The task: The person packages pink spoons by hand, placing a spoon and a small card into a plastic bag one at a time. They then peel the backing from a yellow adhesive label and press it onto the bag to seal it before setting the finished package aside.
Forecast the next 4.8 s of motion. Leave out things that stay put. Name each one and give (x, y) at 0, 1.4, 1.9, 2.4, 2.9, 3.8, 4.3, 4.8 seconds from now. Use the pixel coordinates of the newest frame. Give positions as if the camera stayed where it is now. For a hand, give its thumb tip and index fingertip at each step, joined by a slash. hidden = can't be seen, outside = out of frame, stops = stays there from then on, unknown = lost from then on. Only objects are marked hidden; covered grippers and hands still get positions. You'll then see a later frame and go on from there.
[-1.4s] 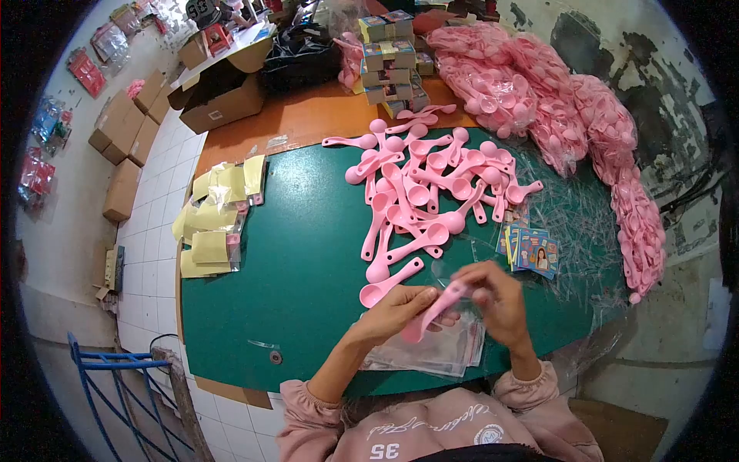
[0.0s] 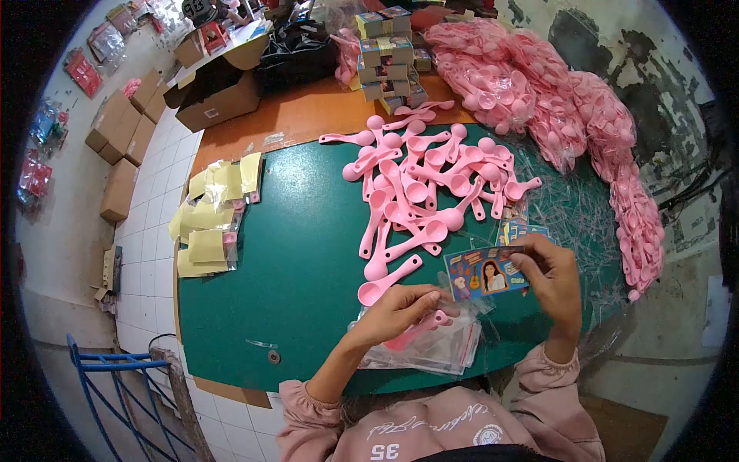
pink plastic spoon: (417, 330) (437, 314) (436, 302) (435, 291) (434, 293) (447, 308) (453, 315) (458, 317)
clear plastic bag: (427, 320) (447, 305) (449, 266) (436, 267) (438, 268) (443, 293) stops
picture card with yellow back: (486, 273) (447, 301) (448, 252) (439, 259) (442, 259) (444, 285) stops
thin clear adhesive backing strip: hidden hidden hidden hidden hidden (440, 352) (548, 274) hidden
left hand: (438, 296)/(446, 307) (415, 321)/(420, 260) (432, 320)/(409, 277) (407, 315)/(401, 290) (422, 326)/(414, 294) (429, 327)/(426, 294) (434, 330)/(441, 310) (433, 329)/(446, 316)
right hand: (510, 264)/(505, 257) (475, 296)/(481, 288) (463, 306)/(462, 282) (449, 298)/(448, 274) (443, 318)/(439, 292) (439, 366)/(439, 352) (572, 296)/(567, 287) (461, 335)/(463, 317)

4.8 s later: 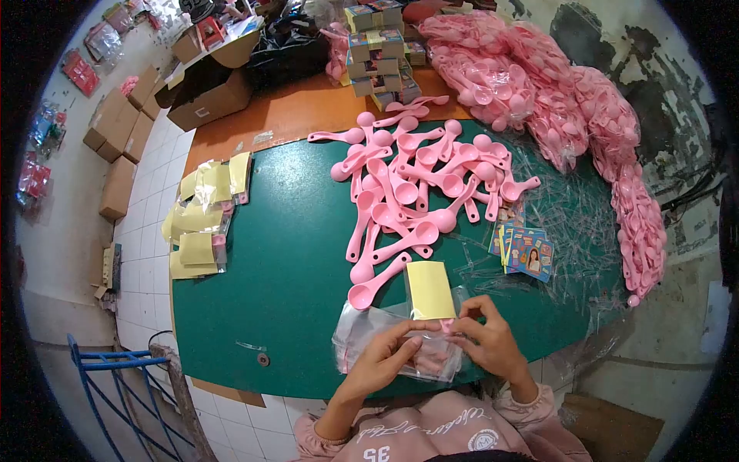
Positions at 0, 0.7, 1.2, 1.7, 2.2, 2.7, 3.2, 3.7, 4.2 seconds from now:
pink plastic spoon: (447, 325) (453, 336) (453, 335) (258, 269) (259, 282) stops
clear plastic bag: (431, 298) (433, 306) (433, 306) (238, 263) (240, 274) stops
picture card with yellow back: (430, 290) (432, 301) (432, 302) (234, 258) (236, 269) stops
pink plastic spoon: (379, 281) (379, 281) (379, 281) (376, 284) (490, 277) (476, 304) (463, 253) (432, 282) (398, 305)
clear plastic bag: hidden hidden hidden (404, 338) (432, 323) (424, 320) (413, 301) (406, 305) (393, 314)
left hand: (418, 338)/(433, 324) (424, 347)/(418, 342) (424, 341)/(416, 324) (240, 289)/(226, 268) (435, 311)/(437, 290) (429, 311)/(423, 301) (415, 287)/(411, 264) (420, 287)/(424, 270) (408, 274)/(426, 283)
right hand: (448, 344)/(452, 325) (457, 332)/(460, 328) (458, 328)/(459, 316) (403, 277)/(392, 267) (517, 276)/(515, 266) (494, 288)/(503, 275) (494, 236)/(505, 233) (453, 250)/(461, 248) (449, 300)/(420, 279)

